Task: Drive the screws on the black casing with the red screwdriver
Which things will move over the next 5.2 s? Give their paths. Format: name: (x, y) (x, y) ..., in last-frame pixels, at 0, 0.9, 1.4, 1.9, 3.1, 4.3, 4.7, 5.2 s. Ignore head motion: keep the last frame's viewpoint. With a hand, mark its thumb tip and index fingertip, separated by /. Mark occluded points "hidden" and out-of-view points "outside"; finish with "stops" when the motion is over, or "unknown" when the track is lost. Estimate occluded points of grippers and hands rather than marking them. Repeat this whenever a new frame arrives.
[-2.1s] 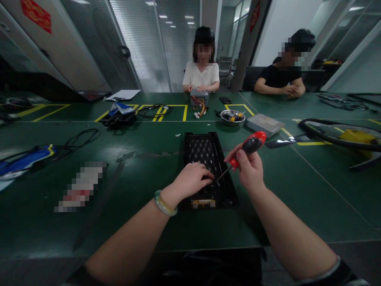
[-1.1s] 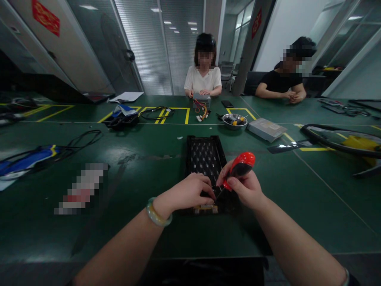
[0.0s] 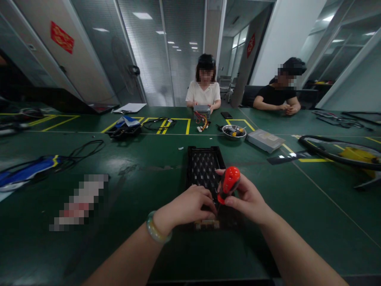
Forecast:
red and black screwdriver: (227, 185) (229, 182) (229, 181) (232, 181) (233, 182) (233, 180) (254, 166) (257, 163)
left hand: (214, 218)/(216, 214) (215, 218)/(216, 215) (214, 218)/(218, 215) (214, 218)/(218, 216) (208, 217)/(214, 220) (205, 214)/(214, 218) (207, 211)/(215, 213) (214, 199)/(219, 198)
right hand: (224, 201)/(221, 178) (227, 195)/(222, 186) (222, 198)/(225, 185) (227, 195)/(223, 181) (226, 197)/(226, 190) (227, 194)/(232, 182) (248, 168)/(252, 165) (253, 161)/(256, 162)

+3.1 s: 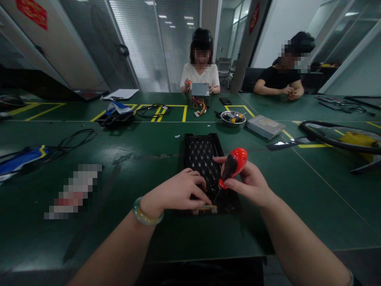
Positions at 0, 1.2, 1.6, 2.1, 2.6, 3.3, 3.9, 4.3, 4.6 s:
red and black screwdriver: (231, 168) (232, 166) (254, 151) (257, 148) (252, 148) (234, 154) stops
left hand: (205, 203)/(212, 206) (203, 201)/(212, 204) (205, 197)/(212, 200) (212, 186)/(216, 184) (208, 180)/(208, 180) (200, 173)/(204, 171) (204, 181)/(205, 179) (204, 180)/(206, 179) (207, 177)/(207, 175)
right hand: (224, 184)/(224, 177) (224, 180)/(230, 168) (248, 153)/(252, 150) (253, 146)/(256, 147) (246, 148)/(250, 149) (226, 161)/(233, 156) (224, 164)/(230, 159) (225, 164)/(231, 159) (224, 166)/(228, 161)

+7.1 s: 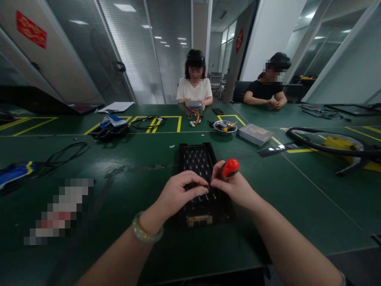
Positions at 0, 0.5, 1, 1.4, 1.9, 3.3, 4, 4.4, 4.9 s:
red and black screwdriver: (226, 171) (227, 165) (226, 165) (234, 163) (233, 176) (234, 173) (232, 174) stops
left hand: (206, 190)/(206, 187) (213, 213)/(215, 209) (215, 216)/(216, 212) (215, 218)/(215, 212) (215, 219)/(214, 213) (216, 219)/(214, 212) (217, 218)/(215, 213) (216, 217)/(214, 213) (215, 220)/(212, 209)
right hand: (210, 183)/(214, 176) (219, 171)/(217, 174) (219, 172)/(216, 173) (226, 168)/(225, 169) (224, 187)/(221, 187) (225, 183)/(224, 171) (226, 185)/(216, 163) (228, 178)/(220, 157) (226, 180)/(218, 158)

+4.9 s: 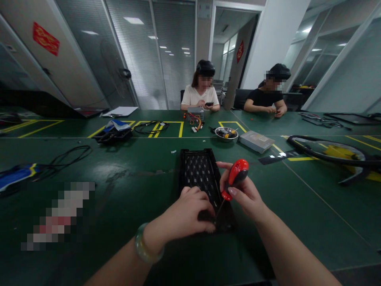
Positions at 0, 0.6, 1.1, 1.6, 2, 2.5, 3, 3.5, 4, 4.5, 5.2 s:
left hand: (216, 228)/(213, 216) (188, 178)/(189, 177) (189, 178)/(191, 177) (190, 178)/(191, 177) (190, 179)/(191, 178) (190, 179)/(191, 178) (189, 179)/(189, 178) (190, 179)/(189, 179) (188, 176)/(187, 177) stops
right hand: (228, 188)/(221, 165) (224, 190)/(222, 160) (225, 186)/(224, 158) (227, 187)/(225, 160) (226, 190)/(227, 170) (229, 192)/(221, 173) stops

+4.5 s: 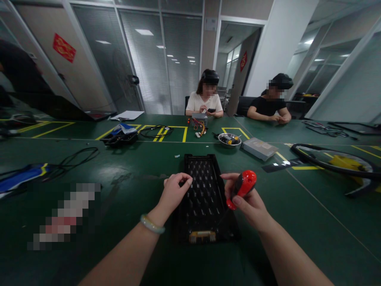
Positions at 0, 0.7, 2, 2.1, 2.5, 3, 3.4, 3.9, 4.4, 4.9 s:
red and black screwdriver: (240, 189) (240, 188) (240, 188) (241, 188) (240, 188) (240, 187) (242, 189) (243, 184) (247, 175) (230, 180)
right hand: (233, 197)/(224, 177) (233, 198)/(225, 178) (233, 198)/(225, 178) (233, 198)/(225, 178) (233, 197)/(225, 177) (233, 194)/(225, 178) (240, 192)/(226, 176) (240, 183)/(231, 171) (236, 174)/(238, 167) (224, 182)/(224, 172)

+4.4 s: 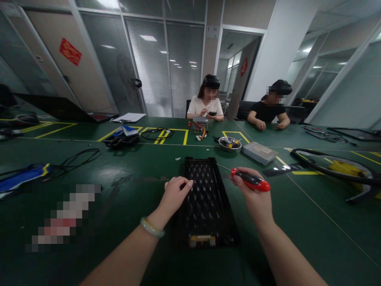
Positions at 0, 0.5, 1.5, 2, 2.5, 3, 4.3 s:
red and black screwdriver: (247, 179) (230, 183) (213, 196) (212, 195) (209, 198) (206, 196) (206, 196)
left hand: (192, 182)/(190, 188) (191, 182)/(190, 189) (192, 182)/(191, 188) (192, 182)/(191, 189) (192, 182)/(190, 188) (176, 174)/(164, 165) (183, 188)/(184, 177)
right hand: (236, 178)/(238, 171) (224, 185)/(224, 176) (220, 201)/(207, 188) (220, 206)/(207, 186) (220, 207)/(205, 189) (221, 203)/(204, 188) (224, 191)/(219, 186)

